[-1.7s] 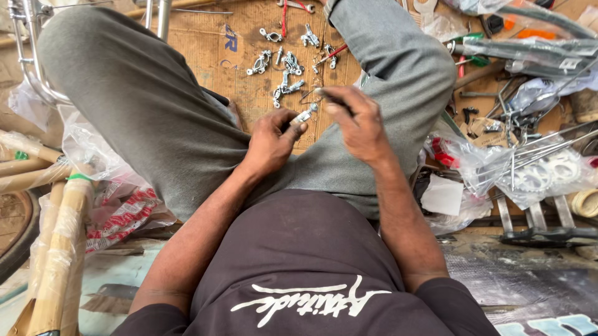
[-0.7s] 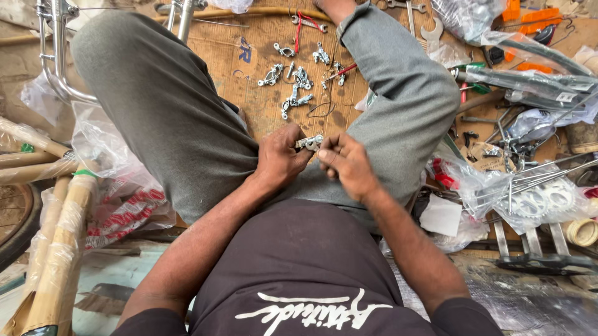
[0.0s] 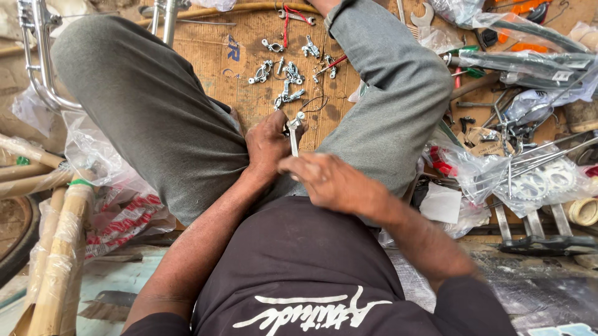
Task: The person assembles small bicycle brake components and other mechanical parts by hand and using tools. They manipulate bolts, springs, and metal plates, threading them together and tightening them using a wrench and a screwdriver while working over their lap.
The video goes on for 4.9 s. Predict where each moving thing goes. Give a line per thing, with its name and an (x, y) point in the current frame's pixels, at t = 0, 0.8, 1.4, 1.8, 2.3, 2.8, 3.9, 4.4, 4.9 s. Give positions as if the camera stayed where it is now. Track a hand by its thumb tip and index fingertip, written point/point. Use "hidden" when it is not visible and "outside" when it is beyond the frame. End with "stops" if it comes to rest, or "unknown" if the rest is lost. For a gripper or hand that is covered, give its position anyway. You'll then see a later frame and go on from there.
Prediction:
small silver brake clamp assembly: (295, 122) (291, 129) (278, 105) (261, 89) (274, 102) stops
small steel wrench: (293, 142) (289, 115) (300, 73) (301, 90) (323, 107) hidden hidden hidden hidden
long clear plastic bag with red print: (470, 215) (470, 215) (470, 215) (470, 215) (470, 215) (470, 215) (433, 235) (412, 222) (495, 186)
left hand: (303, 127)/(280, 132) (314, 146)/(293, 135) (293, 110)/(288, 114) (270, 100)/(272, 98) (265, 95)/(268, 85) (287, 133)/(282, 130) (292, 146)/(285, 139) (310, 154)/(304, 143) (297, 131)/(296, 125)
right hand: (296, 173)/(281, 164) (264, 99)/(279, 95) (290, 79)/(289, 72) (306, 89)/(301, 79) (333, 97)/(336, 86) (510, 125)/(518, 129) (467, 219)/(466, 226) (418, 224)/(413, 227) (523, 160)/(513, 159)

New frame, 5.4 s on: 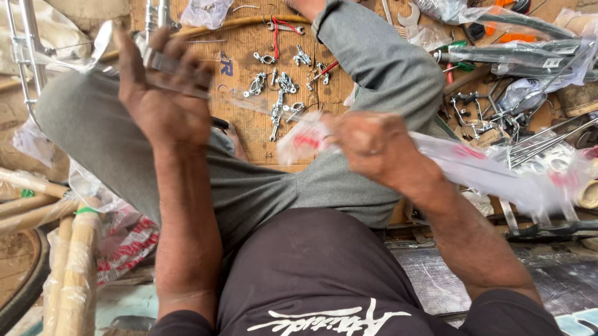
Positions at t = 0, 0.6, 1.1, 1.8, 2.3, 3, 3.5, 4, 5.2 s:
long clear plastic bag with red print: (448, 161) hidden hidden (389, 15) stops
long brake rod with pivot and link: (187, 91) (262, 39) (209, 44) (271, 43) (275, 62) stops
long brake rod with curved lever: hidden (287, 21) (271, 29) (251, 39) stops
small silver bolt: hidden hidden hidden hidden (268, 112) (275, 125) (276, 118) stops
left hand: (117, 41)/(165, 38) outside/(22, 43) (84, 52)/(108, 50) (206, 69)/(211, 70) (243, 109)/(230, 100) (267, 121)/(265, 129) (266, 113)/(265, 125) (265, 111)/(265, 124) (265, 108)/(263, 124)
right hand: (339, 133)/(332, 120) (548, 111)/(541, 101) unknown

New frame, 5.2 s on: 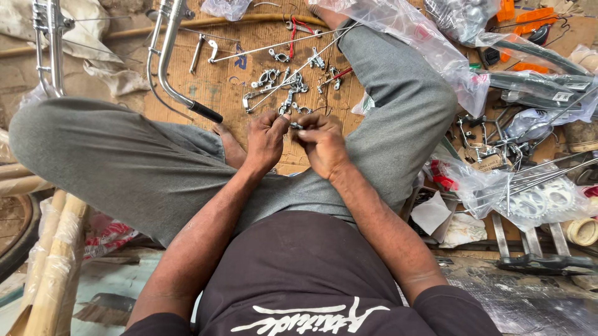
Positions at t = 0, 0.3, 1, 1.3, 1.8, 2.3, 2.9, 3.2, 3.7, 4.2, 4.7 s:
small silver bolt: (294, 125) (294, 125) (294, 128) (294, 127) (292, 129) (291, 126) (294, 127) (303, 118) (314, 100) (314, 98) (327, 93)
left hand: (286, 114)/(281, 130) (287, 116)/(281, 131) (284, 118)/(277, 134) (283, 117)/(278, 133) (282, 117)/(276, 134) (282, 116)/(275, 136) (282, 116)/(276, 134) (291, 107)/(287, 114) (240, 80)/(241, 79) (259, 98)/(258, 97) (291, 64)/(285, 67)
right hand: (301, 123)/(298, 124) (300, 127)/(297, 122) (302, 130)/(302, 128) (302, 130)/(299, 127) (300, 130)/(295, 125) (300, 124)/(297, 130) (302, 130)/(298, 124) (306, 116)/(303, 120) (317, 109)/(318, 94) (315, 105)/(314, 91) (330, 92)/(331, 80)

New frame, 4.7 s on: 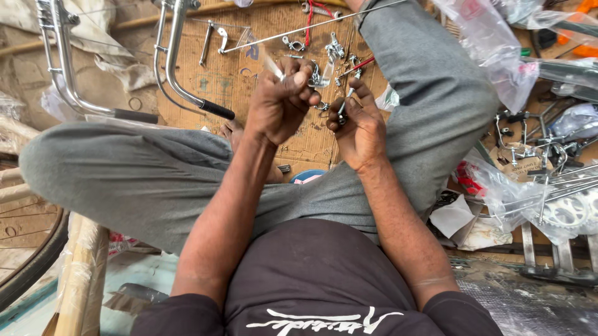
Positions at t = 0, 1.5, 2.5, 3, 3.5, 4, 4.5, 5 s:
long brake rod with pivot and link: (322, 70) (330, 86) (160, 100) (228, 109) (312, 119) (274, 217) (258, 210) (258, 212)
small silver bolt: (346, 101) (290, 127) (336, 126) (361, 105) (337, 110) (338, 184) (340, 202) (339, 210)
left hand: (306, 76)/(299, 77) (275, 114)/(285, 114) (190, 99)/(175, 90) outside (326, 133)/(338, 120) (338, 227)/(330, 215) (327, 247)/(337, 238) (329, 245)/(340, 238)
right hand: (349, 100)/(351, 85) (290, 127)/(296, 122) (344, 120)/(331, 111) (365, 105)/(358, 96) (362, 113)/(356, 102) (358, 173)/(351, 165) (353, 189)/(348, 184) (353, 204)/(347, 200)

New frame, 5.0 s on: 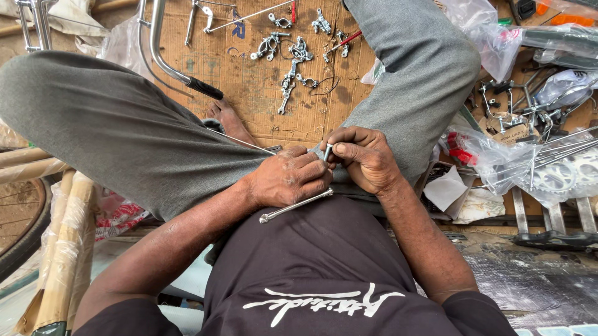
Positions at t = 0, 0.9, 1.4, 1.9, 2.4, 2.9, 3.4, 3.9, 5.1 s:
long brake rod with pivot and link: (243, 142) (239, 143) (237, 143) (235, 138) (318, 126) (425, 111) (398, 115) (406, 115) (414, 100)
small silver bolt: (327, 153) (323, 149) (317, 147) (315, 137) (313, 126) (309, 111) (277, 116) (293, 123) (301, 122)
left hand: (319, 188)/(328, 179) (319, 183)/(328, 173) (316, 177)/(323, 169) (315, 170)/(323, 160) (255, 190)/(225, 173) (300, 127)/(297, 127) (277, 150)/(280, 141) (292, 135)/(298, 138) (292, 127)/(297, 136)
right hand: (340, 145)/(334, 142) (378, 113)/(351, 145) (358, 115)/(332, 132) (339, 116)/(324, 129) (260, 91)/(262, 107) (358, 110)/(362, 109) (282, 132)/(280, 128) (282, 125)/(293, 115) (317, 123)/(309, 119)

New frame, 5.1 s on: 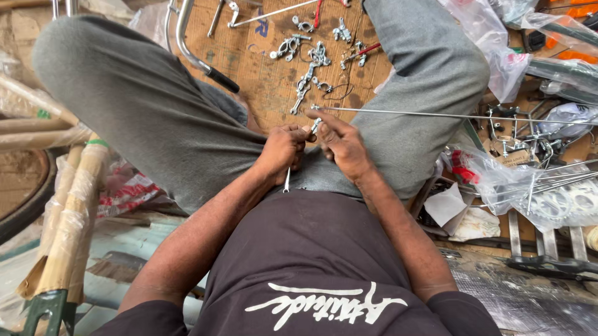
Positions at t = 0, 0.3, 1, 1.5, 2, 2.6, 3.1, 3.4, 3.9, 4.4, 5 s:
long brake rod with pivot and link: (430, 115) (430, 111) (425, 96) (431, 99) (433, 98) (432, 98) (434, 102) (435, 99) (438, 101) (435, 98) (441, 99)
small silver bolt: (316, 125) (314, 121) (333, 97) (322, 90) (327, 92) (324, 91) (326, 93) (332, 95) (337, 98) (330, 99) (333, 102)
left hand: (306, 129)/(310, 138) (306, 124)/(309, 134) (322, 105)/(329, 111) (312, 110)/(322, 110) (319, 105)/(325, 108) (317, 97)/(322, 109) (320, 99)/(324, 109) (322, 101)/(326, 113) (320, 108)/(318, 116) (318, 106)/(327, 112) (318, 107)/(329, 113)
right hand: (332, 127)/(323, 122) (346, 121)/(329, 123) (341, 108)/(337, 92) (342, 104)/(336, 95) (342, 107)/(338, 95) (340, 105)/(334, 97) (339, 109)/(338, 101) (339, 109)/(337, 96) (332, 111)/(329, 99) (359, 107)/(343, 105) (358, 103)/(343, 98)

